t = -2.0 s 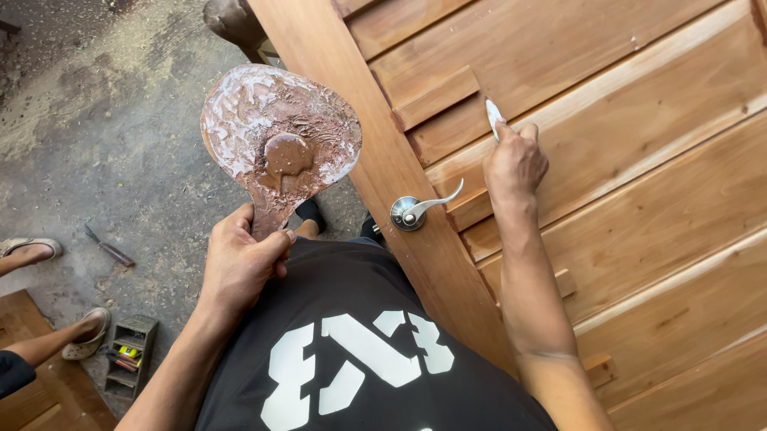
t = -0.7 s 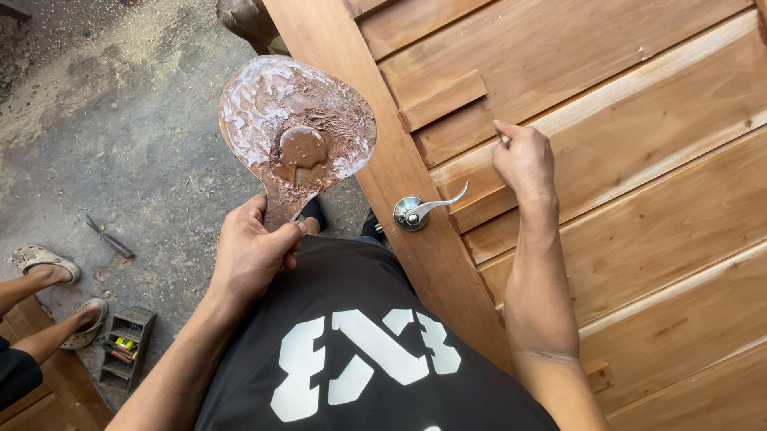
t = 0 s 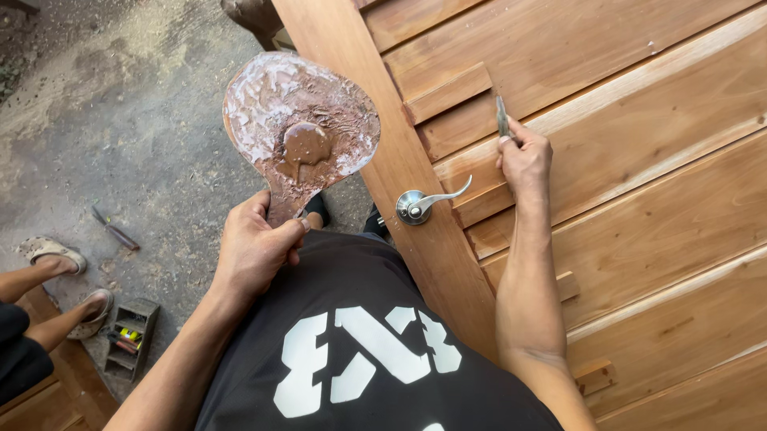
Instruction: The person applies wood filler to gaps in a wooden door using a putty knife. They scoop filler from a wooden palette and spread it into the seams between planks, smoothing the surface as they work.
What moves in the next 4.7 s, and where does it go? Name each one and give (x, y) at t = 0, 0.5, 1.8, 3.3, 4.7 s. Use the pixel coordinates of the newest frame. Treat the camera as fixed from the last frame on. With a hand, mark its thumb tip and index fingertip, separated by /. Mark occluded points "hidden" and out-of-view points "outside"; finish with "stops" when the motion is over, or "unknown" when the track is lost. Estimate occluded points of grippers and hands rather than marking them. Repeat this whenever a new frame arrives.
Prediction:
wooden paddle palette with brown filler: (300, 129) (298, 126) (290, 125) (296, 29) (360, 50)
narrow metal putty knife: (502, 119) (501, 119) (482, 130) (400, 142) (360, 198)
left hand: (302, 223)/(300, 213) (300, 222)/(296, 217) (295, 216)/(291, 210) (263, 115)/(271, 104) outside
right hand: (496, 144)/(497, 118) (497, 141)/(498, 116) (495, 144)/(495, 120) (388, 166)/(408, 151) (340, 213)/(357, 213)

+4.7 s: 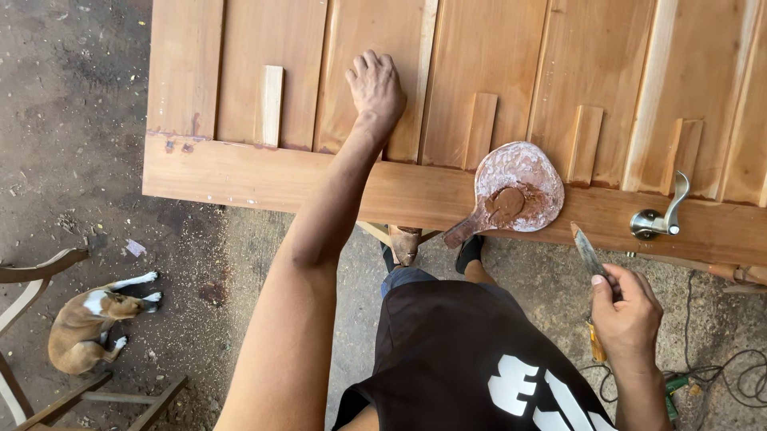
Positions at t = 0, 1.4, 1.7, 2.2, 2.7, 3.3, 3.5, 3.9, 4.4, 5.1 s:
wooden paddle palette with brown filler: (515, 192) (515, 192) (515, 192) (515, 192) (509, 191) (442, 100) (448, 95) (442, 88) stops
narrow metal putty knife: (590, 255) (411, 103) (411, 100) (556, 185) (495, 225) (531, 201) (503, 174) (489, 127) (483, 141) (474, 147)
left hand: (386, 83)/(380, 62) (380, 155)/(348, 136) (381, 155)/(348, 135) (407, 192)/(390, 171) (466, 239)/(452, 219) (414, 149)/(394, 145) (411, 147)/(390, 136) (405, 144)/(380, 135) (410, 150)/(388, 139) (415, 149)/(393, 140)
right hand: (596, 279)/(603, 266) (418, 109)/(409, 81) (418, 105)/(412, 77) (566, 209)/(566, 191) (515, 247)/(507, 228) (535, 220)/(533, 213) (514, 194)/(512, 175) (499, 146)/(495, 126) (491, 161)/(487, 141) (473, 173)/(471, 156)

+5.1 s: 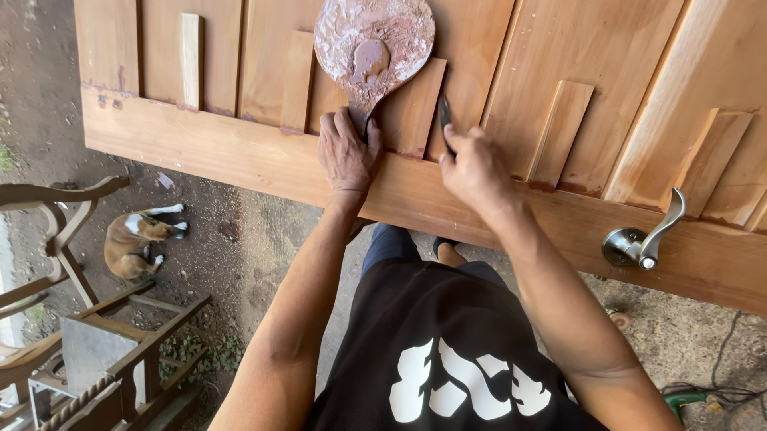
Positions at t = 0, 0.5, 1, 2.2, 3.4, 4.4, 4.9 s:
narrow metal putty knife: (446, 119) (447, 124) (461, 131) (480, 111) (471, 79) (457, 151) (466, 107)
right hand: (440, 150)/(443, 128) (447, 163)/(450, 139) (468, 149)/(466, 129) (500, 135)/(485, 111) (497, 104)/(483, 77) (490, 172)/(471, 158) (497, 131)/(475, 117)

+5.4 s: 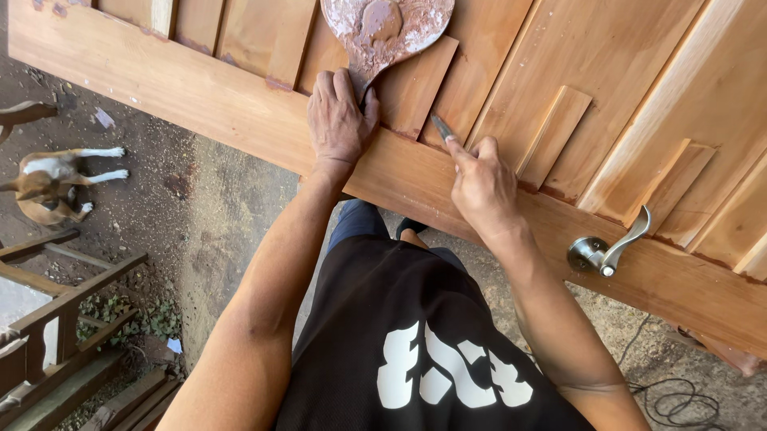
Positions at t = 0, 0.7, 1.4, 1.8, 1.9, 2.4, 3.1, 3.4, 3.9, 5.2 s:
wooden paddle palette with brown filler: (383, 17) (386, 14) (387, 19) (385, 14) (386, 12) (384, 10) (385, 10) (384, 10) (383, 3) (270, 186)
narrow metal putty knife: (445, 131) (449, 136) (454, 135) (455, 122) (448, 145) (491, 72) (496, 63) (490, 68) (516, 205) (379, 279)
left hand: (374, 87)/(349, 71) (376, 84)/(351, 69) (378, 83)/(351, 67) (377, 84)/(350, 70) (376, 83)/(349, 68) (376, 83)/(350, 71) (377, 82)/(350, 70) (375, 85)/(349, 68) (384, 66)/(355, 56) (257, 251)/(247, 234)
right hand: (460, 164)/(449, 141) (485, 128)/(461, 129) (476, 120)/(469, 122) (474, 127)/(464, 124) (468, 150)/(456, 141) (502, 84)/(495, 64) (510, 79)/(502, 62) (502, 87)/(498, 59) (522, 220)/(526, 204) (386, 303)/(389, 285)

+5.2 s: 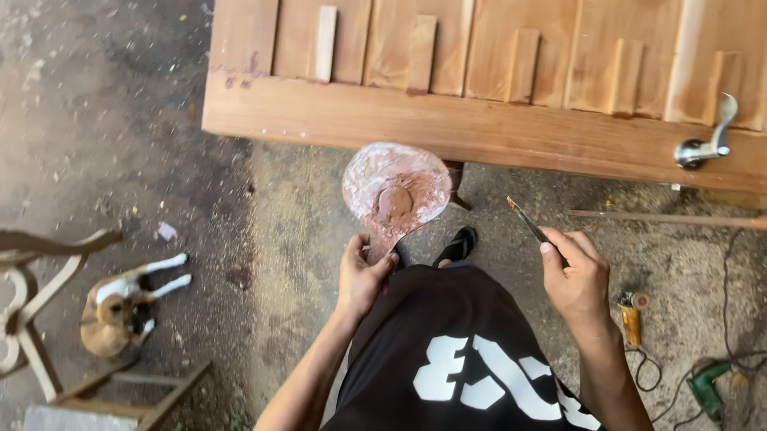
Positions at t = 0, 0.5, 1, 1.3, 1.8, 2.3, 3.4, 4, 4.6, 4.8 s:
wooden paddle palette with brown filler: (395, 194) (339, 192) (366, 234) (426, 234) (425, 194) (357, 162) (318, 118) (333, 110) (343, 104) (347, 101)
narrow metal putty knife: (531, 225) (597, 320) (584, 329) (573, 293) (451, 236) (437, 189) (432, 62) (429, 82) (428, 76) (427, 96)
left hand: (395, 255)/(380, 245) (339, 248)/(329, 241) (368, 306)/(355, 295) (411, 300)/(398, 281) (390, 258)/(382, 237) (340, 230)/(328, 214) (324, 190)/(309, 184) (337, 181)/(322, 174) (348, 175)/(330, 167) (353, 173)/(334, 165)
right hand: (546, 244)/(544, 225) (602, 347)/(613, 332) (590, 354)/(595, 342) (581, 325)/(587, 310) (473, 266)/(466, 244) (444, 214)/(436, 197) (445, 84)/(441, 71) (436, 95)/(432, 82) (436, 95)/(434, 78) (433, 120)/(435, 110)

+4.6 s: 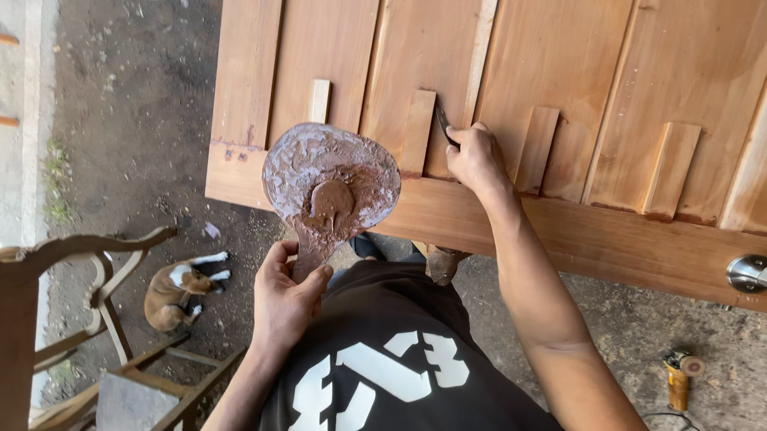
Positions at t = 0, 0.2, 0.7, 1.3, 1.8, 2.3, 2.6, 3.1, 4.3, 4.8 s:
wooden paddle palette with brown filler: (330, 187) (334, 184) (344, 189) (365, 183) (343, 183) (327, 193) (333, 188) (342, 188) (350, 188) (356, 169)
narrow metal putty knife: (445, 125) (442, 147) (472, 132) (397, 213) (453, 177) (439, 148) (449, 134) (443, 155) (449, 152) (595, 257)
left hand: (327, 265)/(314, 251) (332, 263)/(317, 249) (342, 264)/(328, 246) (358, 260)/(340, 243) (339, 256)/(324, 237) (327, 264)/(314, 253) (332, 263)/(319, 250) (338, 263)/(324, 247) (336, 264)/(325, 248) (323, 244)/(316, 220)
right hand: (452, 146)/(451, 126) (446, 173)/(450, 161) (487, 146)/(475, 135) (438, 227)/(419, 211) (475, 194)/(465, 179) (447, 171)/(445, 163) (456, 167)/(455, 154) (452, 171)/(448, 152) (475, 169)/(463, 156) (570, 267)/(597, 258)

